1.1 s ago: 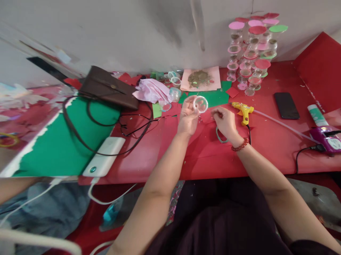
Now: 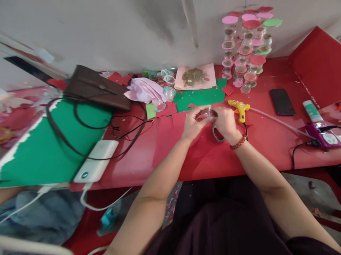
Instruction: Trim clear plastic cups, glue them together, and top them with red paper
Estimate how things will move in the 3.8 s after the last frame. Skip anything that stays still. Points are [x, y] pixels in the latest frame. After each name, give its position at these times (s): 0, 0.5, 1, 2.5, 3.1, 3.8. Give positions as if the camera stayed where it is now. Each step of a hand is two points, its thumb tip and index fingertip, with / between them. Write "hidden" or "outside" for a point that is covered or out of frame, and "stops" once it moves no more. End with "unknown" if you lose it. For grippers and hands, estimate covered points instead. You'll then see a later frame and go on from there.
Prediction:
clear plastic cup with white rim: [206, 113] [206, 114] [204, 111] [203, 113] [204, 111] [201, 106]
left hand: [214, 119]/[211, 107] [215, 120]/[211, 108] [201, 112]/[202, 103] [211, 122]/[208, 106] [207, 119]/[203, 104] [204, 116]/[198, 98]
right hand: [213, 116]/[210, 117] [214, 116]/[211, 118] [211, 108]/[208, 111] [211, 111]/[209, 115] [212, 108]/[211, 112] [206, 106]/[208, 107]

